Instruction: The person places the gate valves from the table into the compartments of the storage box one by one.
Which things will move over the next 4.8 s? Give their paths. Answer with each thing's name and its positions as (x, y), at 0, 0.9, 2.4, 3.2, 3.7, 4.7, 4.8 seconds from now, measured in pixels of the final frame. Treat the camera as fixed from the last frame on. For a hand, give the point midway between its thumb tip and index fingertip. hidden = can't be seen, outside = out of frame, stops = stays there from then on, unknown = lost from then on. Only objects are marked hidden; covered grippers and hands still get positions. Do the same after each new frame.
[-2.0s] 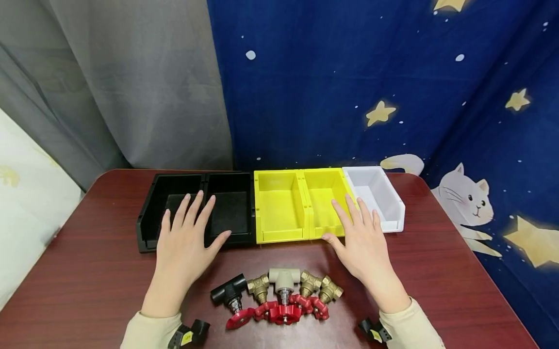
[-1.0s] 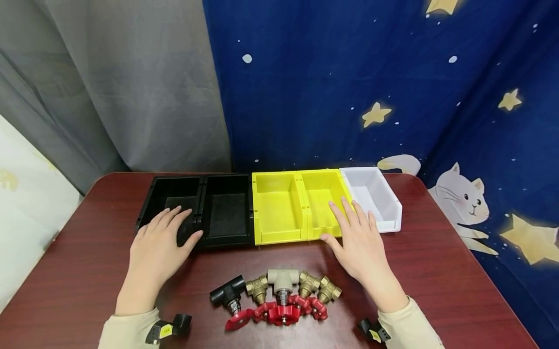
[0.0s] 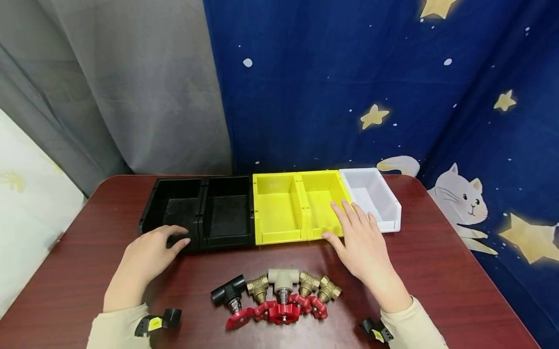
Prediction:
brass gate valve with red handwheel: (325, 296) (325, 296) (325, 296) (330, 292) (344, 245) (372, 192) (372, 191)
right hand: (323, 219) (326, 220) (308, 296) (321, 292) (336, 245) (364, 195) (364, 192)

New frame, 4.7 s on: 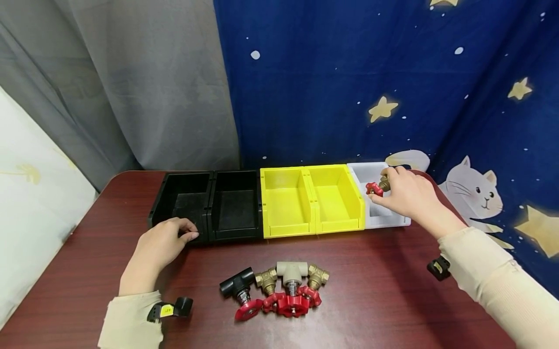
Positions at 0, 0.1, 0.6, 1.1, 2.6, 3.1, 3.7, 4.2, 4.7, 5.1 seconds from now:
brass gate valve with red handwheel: (381, 185) (381, 184) (378, 181) (374, 188) (373, 200) stops
right hand: (373, 188) (373, 185) (371, 181) (366, 190) (363, 203) (368, 205) (352, 231) (318, 276) (308, 288) (302, 286)

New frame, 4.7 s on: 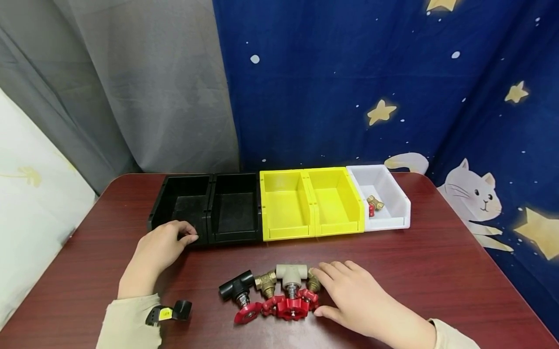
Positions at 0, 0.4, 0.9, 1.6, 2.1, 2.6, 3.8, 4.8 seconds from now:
brass gate valve with red handwheel: (312, 287) (312, 287) (312, 287) (309, 291) (315, 287) (319, 276) (328, 248) (338, 224)
right hand: (307, 291) (302, 289) (300, 289) (299, 286) (304, 280) (308, 272) (316, 247) (327, 223)

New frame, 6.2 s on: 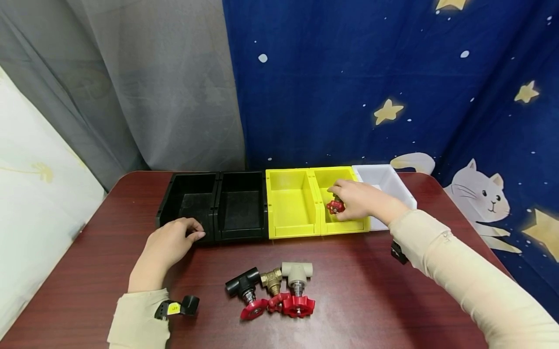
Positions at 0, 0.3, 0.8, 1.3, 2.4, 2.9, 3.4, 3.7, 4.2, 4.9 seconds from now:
right hand: (328, 204) (327, 205) (325, 207) (324, 210) (326, 203) (329, 211) (327, 221) (323, 227) (315, 242) (304, 260)

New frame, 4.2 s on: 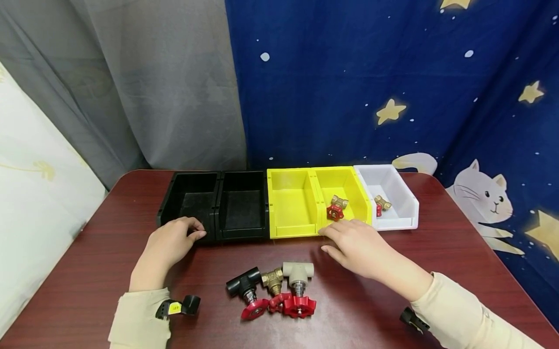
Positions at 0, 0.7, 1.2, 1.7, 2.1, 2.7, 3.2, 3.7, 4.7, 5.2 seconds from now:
beige plastic valve with red handwheel: (299, 288) (299, 288) (299, 288) (299, 288) (299, 288) (296, 290) (297, 290) (301, 287) (308, 270) (305, 250)
right hand: (316, 242) (305, 260) (294, 284) (281, 294) (279, 295) (280, 293) (281, 293) (286, 290) (291, 272) (290, 251)

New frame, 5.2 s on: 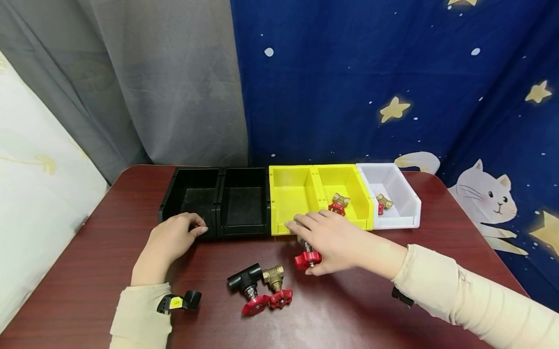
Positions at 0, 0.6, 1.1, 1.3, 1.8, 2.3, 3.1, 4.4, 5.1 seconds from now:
beige plastic valve with red handwheel: (307, 247) (301, 222) (296, 208) (295, 206) (292, 200) (288, 200) stops
right hand: (291, 248) (286, 225) (283, 210) (282, 207) (280, 201) stops

